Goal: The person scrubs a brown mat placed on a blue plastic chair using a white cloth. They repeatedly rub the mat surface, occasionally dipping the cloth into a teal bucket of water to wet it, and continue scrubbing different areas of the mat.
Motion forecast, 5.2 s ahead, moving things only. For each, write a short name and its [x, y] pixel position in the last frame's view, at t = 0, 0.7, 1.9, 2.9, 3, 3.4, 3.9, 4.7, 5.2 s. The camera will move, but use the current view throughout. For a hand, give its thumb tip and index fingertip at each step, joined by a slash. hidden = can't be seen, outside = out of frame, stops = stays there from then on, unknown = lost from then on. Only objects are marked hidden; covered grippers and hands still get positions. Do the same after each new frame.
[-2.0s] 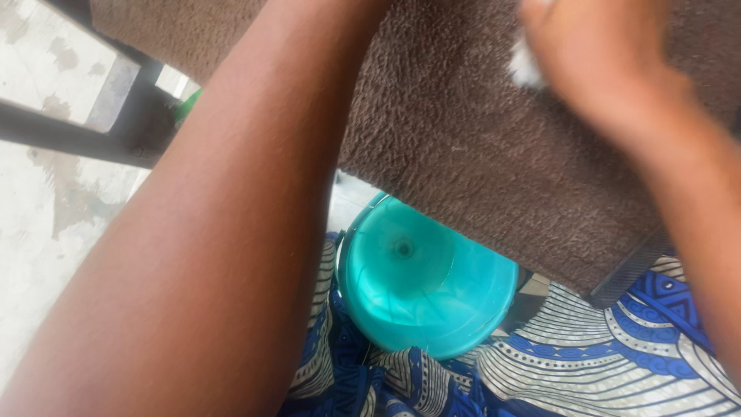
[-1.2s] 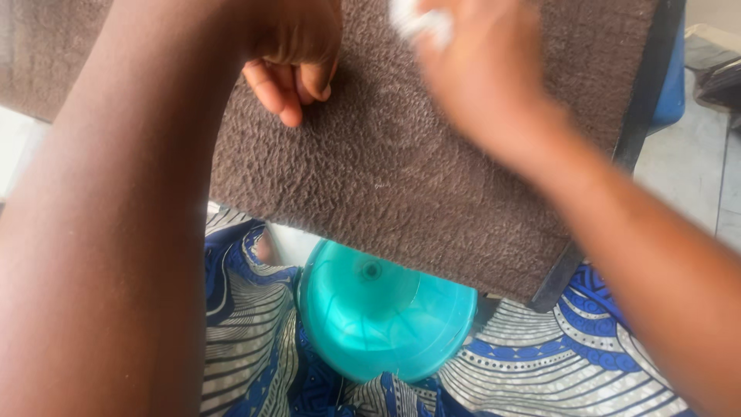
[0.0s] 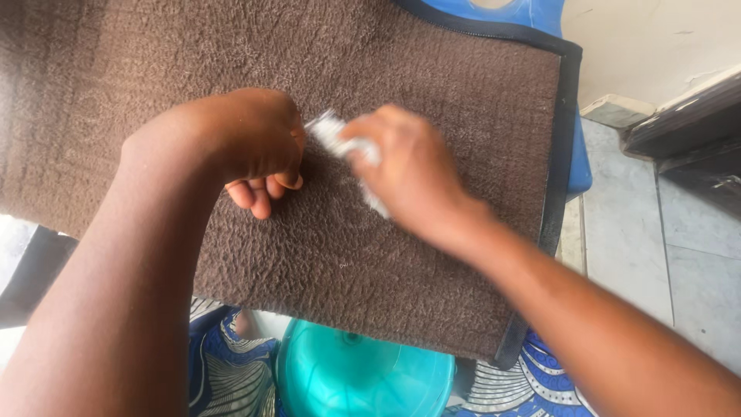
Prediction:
white cloth: [345, 147] [499, 71] [334, 30] [342, 28] outside [306, 170] [304, 158] [417, 169] [361, 214]
left hand: [294, 176]/[285, 185] [278, 143]/[274, 151] [243, 58]/[236, 59] [255, 100]/[245, 50] [255, 104]/[246, 49] [256, 99]/[246, 50] [265, 110]/[240, 43] [318, 135]/[243, 50] [298, 117]/[277, 63]
right hand: [368, 151]/[366, 131] [493, 72]/[496, 58] [360, 46]/[355, 45] [346, 26]/[354, 33] outside [314, 154]/[322, 156] [310, 151]/[311, 143] [434, 141]/[445, 140] [372, 208]/[378, 197]

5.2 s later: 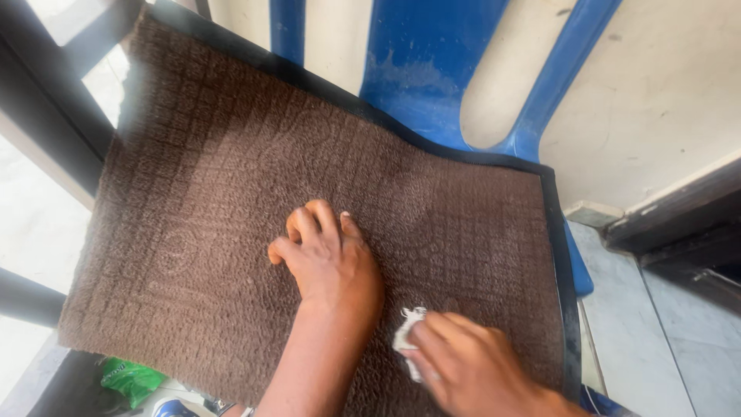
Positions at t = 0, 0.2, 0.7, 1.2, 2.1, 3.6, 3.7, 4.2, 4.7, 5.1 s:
white cloth: [409, 339] [521, 272] [560, 242] [554, 227] [548, 203] [411, 274] [398, 311] [410, 342] [526, 303] [575, 272]
brown mat with black trim: [318, 246] [318, 246] [318, 246] [342, 251] [393, 258] [353, 248] stops
left hand: [354, 257]/[337, 215] [353, 260]/[340, 220] [369, 278]/[343, 217] [383, 287]/[354, 228] [388, 277]/[360, 216] [387, 288]/[374, 225] [377, 282]/[374, 225] [379, 281]/[373, 224] [397, 315]/[368, 228] [397, 318]/[369, 230]
right hand: [420, 334]/[422, 323] [516, 257]/[519, 246] [554, 224]/[562, 219] [555, 210]/[576, 189] [558, 179]/[607, 149] [434, 292]/[425, 274] [424, 324]/[412, 307] [434, 355]/[428, 351] [527, 342]/[524, 320] [555, 297]/[554, 274]

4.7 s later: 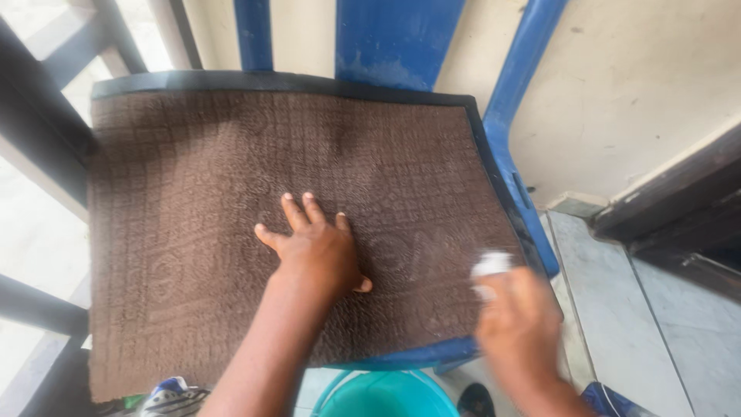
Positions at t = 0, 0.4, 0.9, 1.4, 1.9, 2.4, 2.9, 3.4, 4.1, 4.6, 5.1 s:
white cloth: [490, 270] [536, 237] [492, 241] [523, 271] [503, 211] [501, 194] [542, 299] [526, 315] [457, 344] [427, 299] [480, 251]
left hand: [367, 290]/[338, 211] [366, 293]/[338, 212] [387, 296]/[349, 212] [387, 300]/[351, 216] [388, 294]/[353, 212] [389, 293]/[352, 211] [387, 290]/[352, 210] [383, 290]/[351, 209] [385, 289]/[352, 209] [386, 289]/[350, 209] [376, 288]/[352, 220]
right hand: [493, 307]/[487, 286] [519, 263]/[516, 241] [500, 245]/[494, 228] [531, 269]/[532, 254] [516, 200]/[517, 184] [515, 182]/[519, 171] [549, 278]/[550, 279] [543, 292]/[539, 288] [486, 310]/[485, 294] [444, 287]/[437, 278] [500, 232]/[497, 225]

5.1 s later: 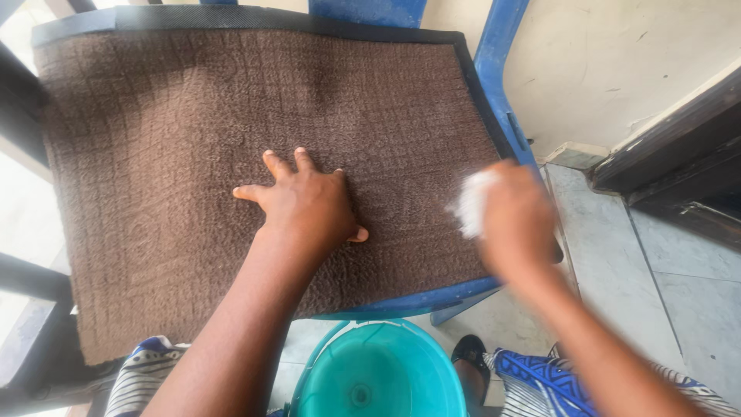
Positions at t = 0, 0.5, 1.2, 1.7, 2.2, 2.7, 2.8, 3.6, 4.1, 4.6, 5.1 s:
white cloth: [471, 203] [511, 165] [513, 210] [518, 200] [439, 206] [431, 207] [486, 173] hidden hidden hidden hidden
left hand: [363, 241]/[337, 172] [348, 229]/[326, 185] [336, 224]/[322, 185] [334, 222]/[327, 186] [326, 219]/[324, 184] [328, 219]/[323, 184] [329, 220]/[326, 177] [311, 203]/[311, 192] [307, 202]/[311, 190] [307, 197]/[307, 184] [308, 190]/[307, 182]
right hand: [493, 182]/[489, 175] [509, 175]/[516, 161] [507, 169]/[510, 168] [498, 178]/[495, 167] [440, 173]/[432, 170] [423, 175]/[423, 169] [473, 141]/[471, 137] [359, 242]/[358, 241] [376, 213]/[373, 215] [372, 208]/[376, 214] [417, 197]/[418, 191]

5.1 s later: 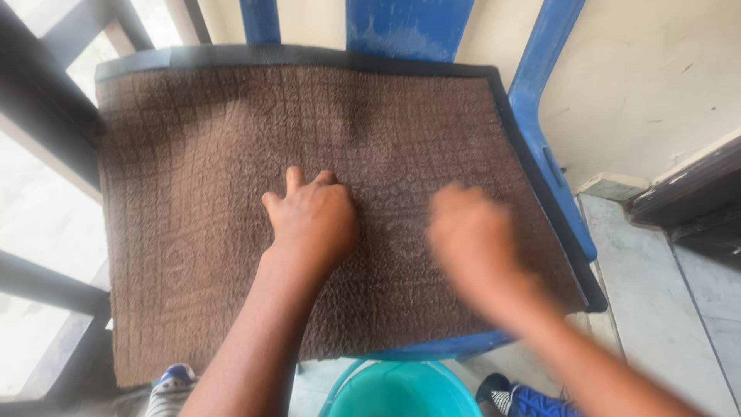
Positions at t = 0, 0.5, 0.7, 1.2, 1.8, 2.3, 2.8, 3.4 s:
white cloth: hidden [497, 201] [506, 181] [425, 194] stops
left hand: [340, 216]/[339, 208] [339, 216]/[340, 212] [337, 220]/[338, 216] [360, 220]/[346, 210] [366, 227]/[346, 213] stops
right hand: [448, 225]/[449, 219] [498, 164]/[496, 169] [508, 141]/[498, 147] [411, 223]/[414, 185] stops

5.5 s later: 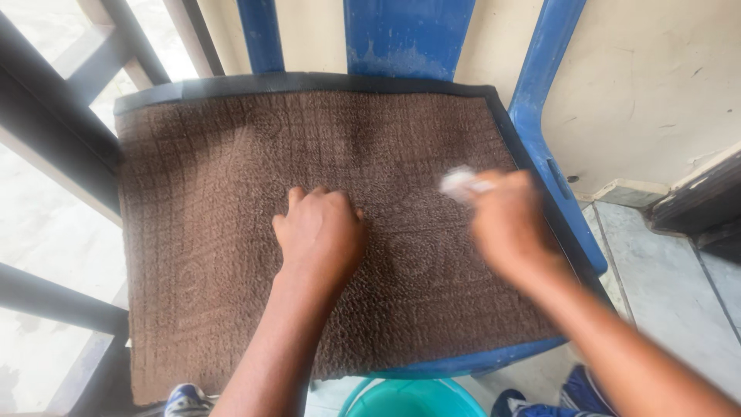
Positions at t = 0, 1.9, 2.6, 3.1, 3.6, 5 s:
white cloth: [462, 184] [373, 258] [434, 258] [522, 179] [494, 182] [395, 231]
left hand: [359, 213]/[342, 214] [365, 211]/[348, 218] [366, 223]/[352, 217] [356, 228]/[350, 219] [339, 221]/[337, 220] [362, 214]/[368, 174]
right hand: [475, 211]/[464, 204] [394, 292]/[369, 285] [438, 267]/[443, 215] [510, 196]/[515, 188] [493, 196]/[488, 186] [402, 223]/[395, 209]

